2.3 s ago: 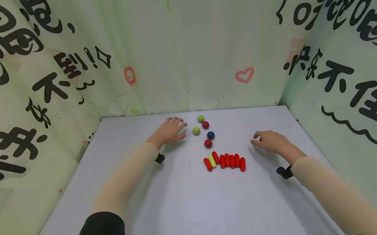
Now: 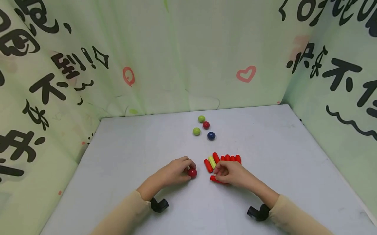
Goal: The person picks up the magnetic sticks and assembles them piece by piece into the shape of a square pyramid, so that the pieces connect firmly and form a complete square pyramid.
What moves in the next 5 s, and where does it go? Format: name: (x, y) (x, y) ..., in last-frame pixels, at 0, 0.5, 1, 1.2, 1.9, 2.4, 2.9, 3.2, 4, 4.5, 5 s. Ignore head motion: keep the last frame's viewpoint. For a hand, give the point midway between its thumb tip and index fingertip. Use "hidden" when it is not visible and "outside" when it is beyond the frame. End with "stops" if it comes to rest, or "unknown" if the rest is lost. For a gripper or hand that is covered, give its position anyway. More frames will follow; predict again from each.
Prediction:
red magnetic ball: (193, 173) (199, 176) (199, 176) (199, 177) (199, 177) (199, 177) (198, 177) (198, 177) (195, 177) hidden hidden
blue magnetic ball: (211, 136) (211, 136) (211, 136) (211, 136) (211, 136) (219, 142) (218, 149) (222, 161) (220, 176) (215, 176) (212, 178)
red magnetic stick: (217, 180) (211, 179) (210, 178) (210, 178) (210, 178) (210, 178) (210, 178) (210, 178) (207, 177) (203, 177) (201, 179)
left hand: (198, 172) (204, 176) (204, 176) (204, 176) (205, 176) (205, 176) (204, 176) (204, 176) (201, 177) (209, 176) (205, 177)
right hand: (220, 175) (215, 174) (215, 170) (219, 162) (218, 138) (220, 141) (220, 148) (223, 161) (220, 176) (214, 167) (216, 161)

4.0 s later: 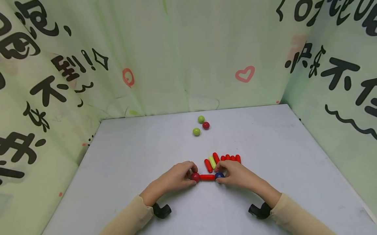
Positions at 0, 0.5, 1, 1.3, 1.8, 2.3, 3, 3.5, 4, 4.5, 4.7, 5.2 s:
red magnetic ball: (195, 177) hidden hidden hidden (181, 179) (183, 180) (183, 179) stops
blue magnetic ball: (220, 176) (215, 176) (212, 178) (201, 168) (191, 159) (187, 158) (186, 157) (183, 156) stops
green magnetic ball: (197, 132) (197, 132) (197, 132) (197, 132) (197, 132) (197, 132) (197, 132) (197, 132) (197, 132) (200, 139) (201, 143) (200, 151)
red magnetic stick: (207, 178) (204, 177) (201, 179) (192, 172) (186, 167) (185, 168) (184, 169) (183, 167) stops
red magnetic stick: (208, 166) (206, 163) (210, 159) (212, 159) (205, 157) (197, 157) (196, 156) (192, 154) stops
left hand: (202, 177) (209, 176) (206, 177) (199, 170) (193, 161) (193, 159) (193, 155) (193, 154) (191, 153) stops
right hand: (220, 176) (214, 167) (216, 161) (219, 161) (210, 158) (202, 157) (200, 156) (200, 148) (201, 132) (203, 137) (203, 143) (203, 151)

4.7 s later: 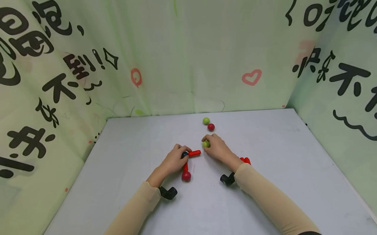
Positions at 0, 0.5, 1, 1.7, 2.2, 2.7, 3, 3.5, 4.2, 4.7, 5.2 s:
red magnetic ball: (186, 176) (186, 176) (187, 176) (191, 173) (198, 170) stops
red magnetic ball: (211, 127) (211, 127) (211, 127) (211, 127) (211, 127) (211, 127) (211, 127) (211, 127) (211, 127) (210, 128) (209, 135)
blue magnetic ball: (185, 155) (185, 155) (183, 155) (179, 163) (175, 170) stops
green magnetic ball: (206, 144) (205, 152) (203, 151) (187, 145) (176, 151) (177, 150) (177, 150) (177, 150) (177, 150) hidden hidden
green magnetic stick: hidden hidden hidden hidden (227, 154) (223, 148) (214, 148) (193, 150) (186, 152) stops
red magnetic stick: (194, 153) (194, 153) (193, 154) (181, 153) (176, 160) (177, 161) (177, 161) (177, 161) (177, 161) hidden hidden
left hand: (195, 154) (195, 153) (192, 154) (183, 158) (181, 157) (181, 149) (183, 149) (183, 149) (184, 149) (191, 151) (192, 152)
right hand: (208, 144) (208, 153) (208, 151) (219, 145) (230, 153) (226, 148) (218, 148) (198, 150) (193, 148) (213, 128) (213, 135)

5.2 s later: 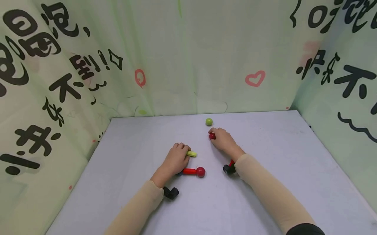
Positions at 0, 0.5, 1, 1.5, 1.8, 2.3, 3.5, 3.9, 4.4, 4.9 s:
red magnetic ball: (200, 172) (200, 172) (200, 172) (205, 167) (207, 157) (203, 150) (202, 150) (202, 150) hidden hidden
red magnetic ball: (212, 136) (205, 147) (201, 151) (197, 148) (190, 146) (182, 148) stops
blue magnetic ball: (180, 173) (180, 173) (180, 173) (184, 174) (194, 173) (202, 169) stops
green magnetic stick: (191, 154) (191, 154) (191, 154) (188, 151) (184, 152) (182, 157) stops
red magnetic stick: (189, 172) (189, 172) (189, 172) (194, 170) (201, 165) (202, 159) stops
red magnetic stick: hidden hidden hidden (183, 167) (187, 167) (190, 168) stops
red magnetic stick: (238, 153) (238, 153) (238, 153) (238, 153) hidden hidden (222, 139) (199, 139) (193, 147) (189, 150)
left hand: (194, 153) (194, 151) (194, 151) (192, 151) (189, 150) stops
right hand: (215, 136) (209, 147) (204, 151) (208, 146) (217, 141) (239, 148) (224, 140) (202, 139) (196, 147) (194, 149)

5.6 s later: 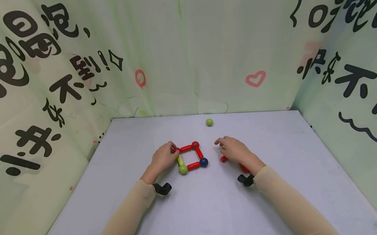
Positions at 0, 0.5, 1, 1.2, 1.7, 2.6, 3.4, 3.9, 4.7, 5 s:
red magnetic ball: (195, 145) (188, 141) (186, 146) (186, 147) (186, 147) hidden (187, 172) (188, 174) (189, 175) (192, 174)
red magnetic ball: (176, 150) (175, 154) (183, 165) (183, 166) (183, 166) (184, 171) (210, 177) (212, 178) (212, 177) (214, 171)
blue magnetic ball: (204, 163) (205, 150) (206, 147) (205, 147) (205, 147) (200, 147) (194, 152) (193, 154) (192, 155) (190, 153)
green magnetic ball: (183, 169) (193, 166) (205, 166) (205, 166) (205, 166) (205, 166) (213, 156) (213, 157) (212, 157) (209, 151)
green magnetic stick: (180, 160) (184, 160) (195, 165) (194, 166) (194, 166) (194, 168) (211, 166) (212, 166) (211, 166) (212, 160)
red magnetic stick: (199, 153) (197, 146) (196, 146) (196, 147) (196, 147) hidden (190, 163) stops
red magnetic stick: (194, 166) (199, 158) (205, 156) (205, 156) (205, 156) (203, 155) (203, 154) (202, 155) (201, 155) (199, 152)
red magnetic stick: (186, 148) (182, 148) (185, 154) (185, 156) (185, 156) (183, 163) (198, 175) (200, 176) (200, 176) (203, 172)
red magnetic stick: (224, 159) (226, 156) (217, 145) (213, 141) (205, 141) (199, 141) (192, 148) (191, 148) (190, 148) (188, 148)
red magnetic stick: (244, 168) (244, 168) (244, 168) hidden hidden (246, 168) (222, 153) (213, 149) (212, 150) (209, 144)
left hand: (182, 150) (181, 154) (187, 159) (187, 149) (191, 145) (200, 146) (198, 152) (198, 152) (197, 154) (194, 152)
right hand: (223, 147) (230, 154) (221, 145) (216, 142) (210, 142) (245, 161) (225, 149) (218, 145) (224, 149) (237, 151)

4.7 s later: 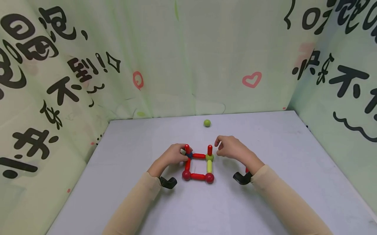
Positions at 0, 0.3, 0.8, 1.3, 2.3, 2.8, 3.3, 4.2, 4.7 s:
red magnetic ball: (187, 176) (190, 174) (198, 168) (206, 165) (212, 166) (212, 166) (212, 166) (211, 161) (210, 157)
red magnetic ball: (210, 178) (212, 171) (213, 155) (210, 146) (208, 147) (208, 147) (208, 147) (203, 144) (199, 142)
blue magnetic ball: (190, 155) (188, 154) (185, 153) (187, 160) (190, 169) stops
green magnetic ball: (210, 157) (206, 152) (198, 142) (190, 144) (189, 149) (189, 149) (189, 149) (186, 149) (184, 150)
green magnetic stick: (209, 166) (209, 160) (206, 148) (200, 145) (199, 148) (199, 148) (199, 148) (194, 147) (191, 146)
red magnetic stick: (188, 165) (188, 163) (191, 161) (196, 163) (201, 167) (201, 167) (201, 167) (200, 164) (201, 162)
red magnetic stick: (199, 156) (196, 153) (191, 148) (188, 151) (190, 155) (190, 155) (190, 155) (187, 155) (186, 158)
red magnetic stick: (198, 177) (201, 172) (205, 161) (208, 155) (210, 155) (210, 155) (210, 155) (206, 152) (204, 149)
red magnetic stick: (187, 149) (185, 148) (182, 148) (183, 154) (189, 162) stops
red magnetic stick: (210, 150) (206, 144) (197, 136) (189, 137) (187, 143) (187, 143) (187, 143) (182, 144) (180, 146)
red magnetic stick: hidden hidden (249, 167) (245, 167) (212, 137) (209, 140) (209, 140) (203, 137) (198, 135)
red magnetic stick: hidden hidden (256, 171) (256, 171) (256, 171) (256, 171) (256, 171) (258, 171) (237, 155)
left hand: (195, 154) (192, 153) (189, 153) (191, 160) (192, 167) (190, 156) (195, 147) (190, 148) (188, 151)
right hand: (221, 149) (235, 152) (252, 157) (245, 158) (215, 135) (216, 137) (234, 147) (261, 167) (241, 154)

